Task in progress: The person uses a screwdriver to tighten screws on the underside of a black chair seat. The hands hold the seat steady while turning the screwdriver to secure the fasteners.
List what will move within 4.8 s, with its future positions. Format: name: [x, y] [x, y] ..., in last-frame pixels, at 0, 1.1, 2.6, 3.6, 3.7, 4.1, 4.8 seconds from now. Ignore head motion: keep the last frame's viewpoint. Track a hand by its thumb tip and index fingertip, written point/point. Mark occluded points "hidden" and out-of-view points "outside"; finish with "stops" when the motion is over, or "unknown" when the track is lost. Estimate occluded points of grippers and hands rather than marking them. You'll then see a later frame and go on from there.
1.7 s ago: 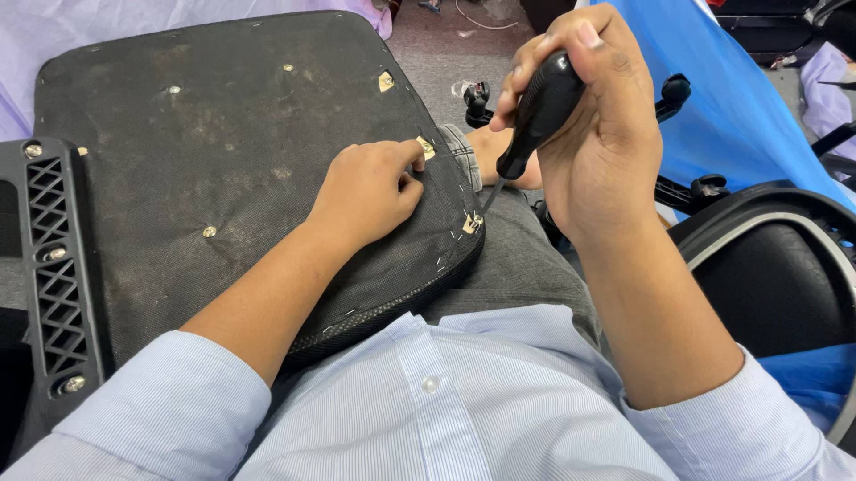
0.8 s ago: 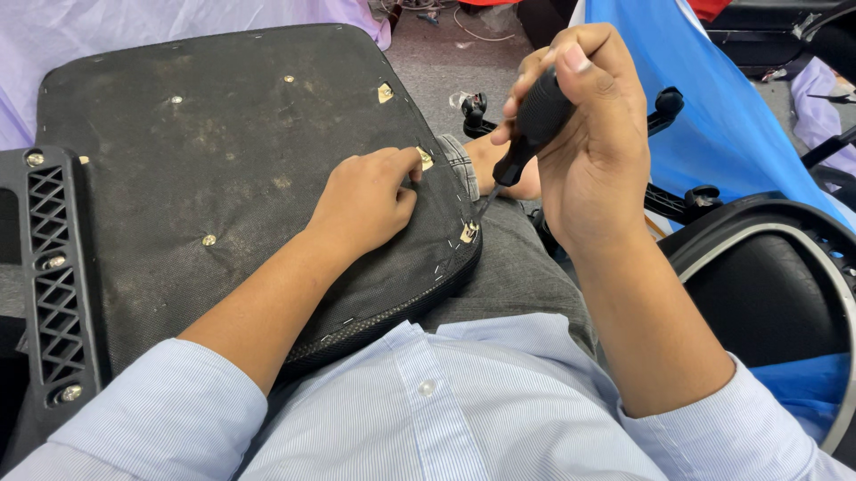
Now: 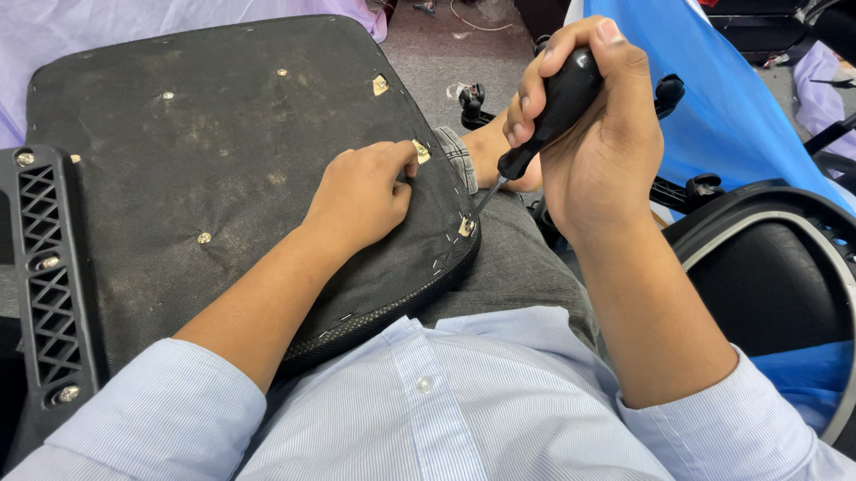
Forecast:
right hand: [614, 40]/[554, 82] [611, 32]/[537, 88] [601, 37]/[552, 77] [655, 31]/[577, 60] [622, 47]/[576, 72] [612, 43]/[555, 76] [597, 43]/[563, 70]

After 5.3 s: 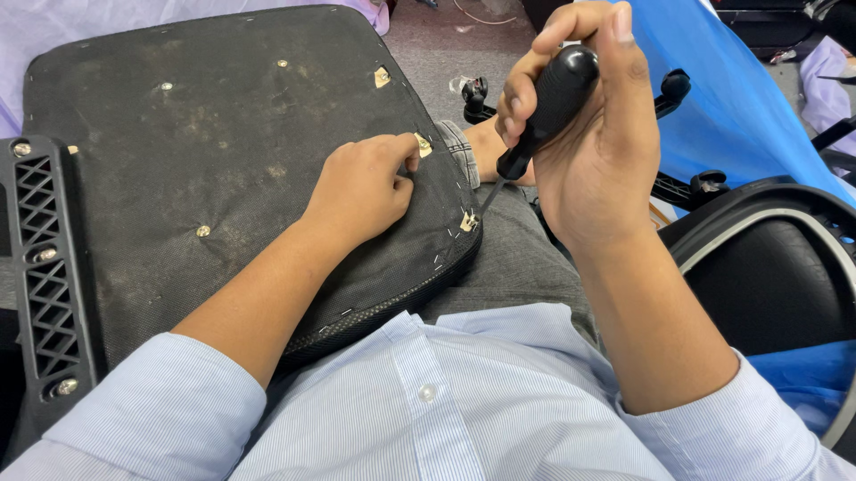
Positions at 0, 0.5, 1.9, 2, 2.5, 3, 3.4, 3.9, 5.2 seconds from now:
black-handled screwdriver: [539, 126] [531, 123] [546, 117] [550, 117] [549, 119] [530, 131] [526, 133] [555, 96] [579, 101]
left hand: [399, 177]/[406, 169] [398, 178]/[407, 155] [404, 178]/[408, 161] [400, 179]/[408, 164] [399, 178]/[407, 161] [402, 177]/[409, 166] [402, 174]/[408, 162] [414, 173]/[408, 157] [482, 214]/[482, 201]
right hand: [624, 41]/[552, 77] [599, 44]/[544, 70] [640, 38]/[555, 74] [649, 35]/[560, 72] [652, 27]/[565, 83] [584, 47]/[552, 73] [596, 42]/[527, 86] [653, 15]/[584, 62] [670, 2]/[610, 67]

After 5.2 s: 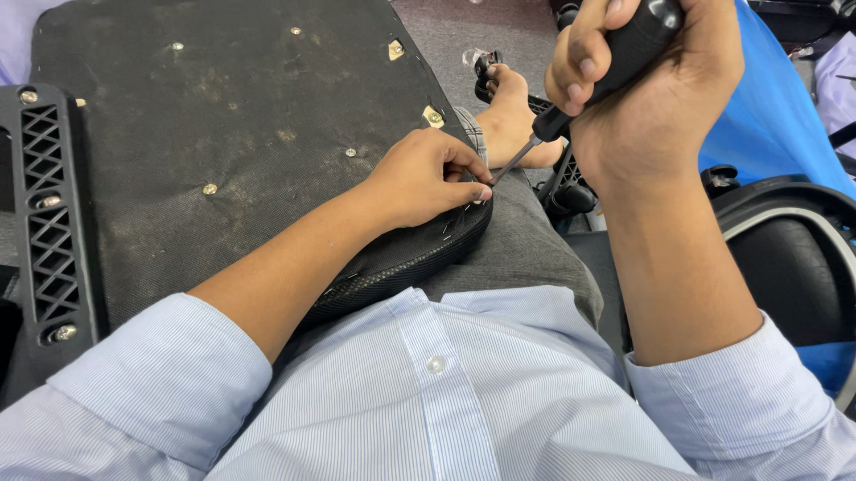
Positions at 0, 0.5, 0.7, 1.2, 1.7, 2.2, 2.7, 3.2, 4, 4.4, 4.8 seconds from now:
black-handled screwdriver: [591, 84] [590, 88] [597, 86] [600, 85] [602, 85] [592, 81] [589, 91] [581, 87] [559, 81] [557, 87] [538, 86]
left hand: [487, 197]/[487, 185] [483, 202]/[484, 184] [482, 199]/[485, 185] [483, 200]/[485, 187] [483, 202]/[487, 187] [486, 195]/[483, 191] [483, 207]/[488, 187] [450, 177]/[458, 173] [432, 170]/[439, 154] stops
right hand: outside/[624, 51] outside/[624, 60] outside/[634, 59] outside/[641, 56] outside/[641, 52] outside/[631, 48] outside/[624, 48] outside/[609, 34] outside/[569, 22] outside/[585, 13] outside/[534, 18]

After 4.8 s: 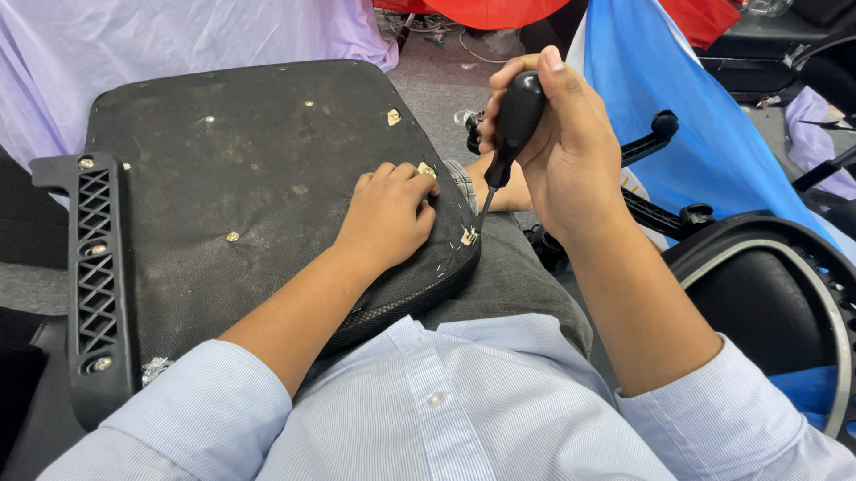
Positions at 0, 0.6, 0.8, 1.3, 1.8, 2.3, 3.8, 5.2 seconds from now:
black-handled screwdriver: [510, 139] [522, 135] [520, 131] [527, 137] [525, 132] [530, 135] [559, 109] [519, 109]
left hand: [424, 208]/[432, 196] [424, 208]/[429, 195] [425, 209]/[429, 194] [426, 210]/[431, 196] [427, 210]/[432, 196] [456, 233]/[448, 205] [474, 228]/[468, 215] [487, 226]/[456, 232]
right hand: [558, 53]/[503, 85] [554, 51]/[534, 75] [569, 48]/[522, 72] [590, 48]/[545, 83] [590, 46]/[519, 77] [605, 51]/[530, 77] [659, 41]/[598, 49] [570, 39]/[529, 59]

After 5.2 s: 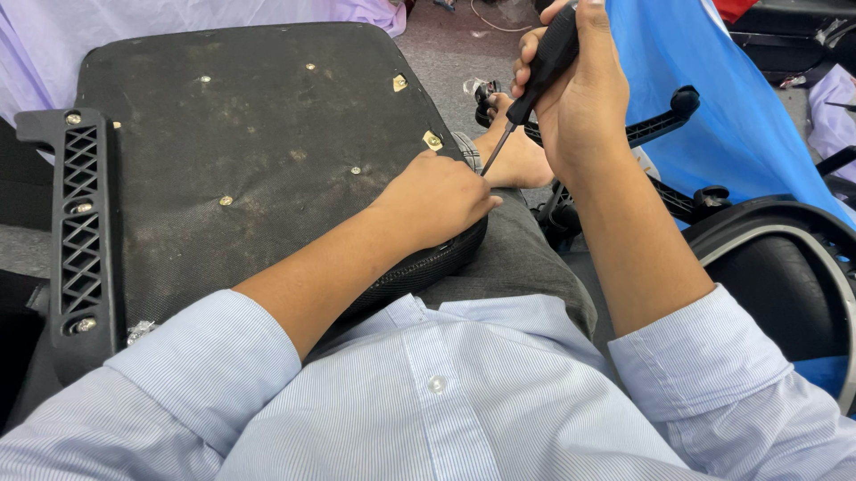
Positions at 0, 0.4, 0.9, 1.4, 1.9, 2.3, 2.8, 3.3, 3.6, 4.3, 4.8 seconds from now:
black-handled screwdriver: [538, 80] [539, 81] [538, 83] [544, 83] [544, 83] [546, 82] [513, 46] [487, 27] [472, 31] stops
left hand: [497, 206]/[464, 212] [492, 217]/[467, 197] [498, 205]/[466, 206] [482, 212]/[476, 200] [495, 188]/[463, 196] [396, 128]/[386, 121] [373, 147]/[367, 142] [373, 144]/[367, 140] [373, 143]/[369, 139] [374, 146]/[370, 142] [386, 152]/[382, 136]
right hand: [599, 1]/[551, 25] [601, 4]/[552, 22] [603, 6]/[555, 25] [609, 7]/[558, 28] [611, 6]/[558, 29] outside/[561, 25] outside outside outside/[480, 11] outside/[477, 2] outside/[475, 7]

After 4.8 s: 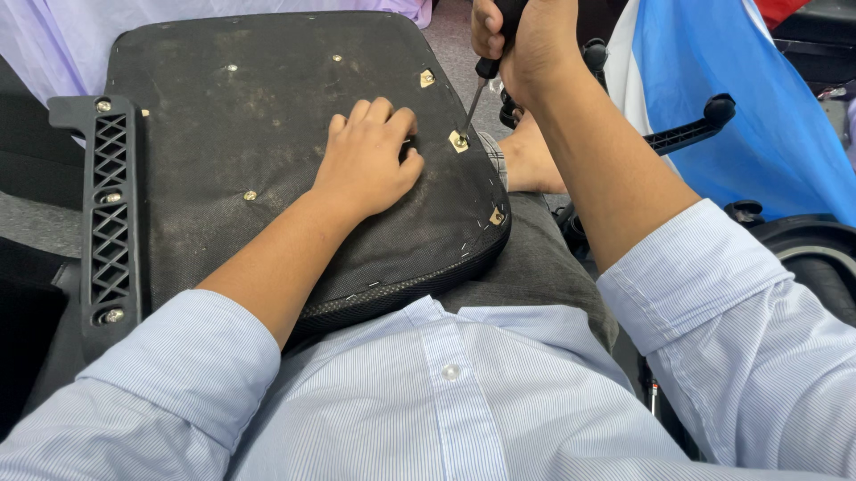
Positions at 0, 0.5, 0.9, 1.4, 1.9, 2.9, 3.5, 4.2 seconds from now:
left hand: [410, 156]/[407, 140] [436, 171]/[449, 136] [437, 169]/[454, 139] [437, 168]/[453, 138] [437, 170]/[452, 139] [439, 172]/[454, 141] [439, 176]/[442, 140] [469, 142]/[452, 141]
right hand: outside/[503, 20] outside/[508, 7] outside/[516, 7] outside/[505, 10] outside/[524, 6] unknown

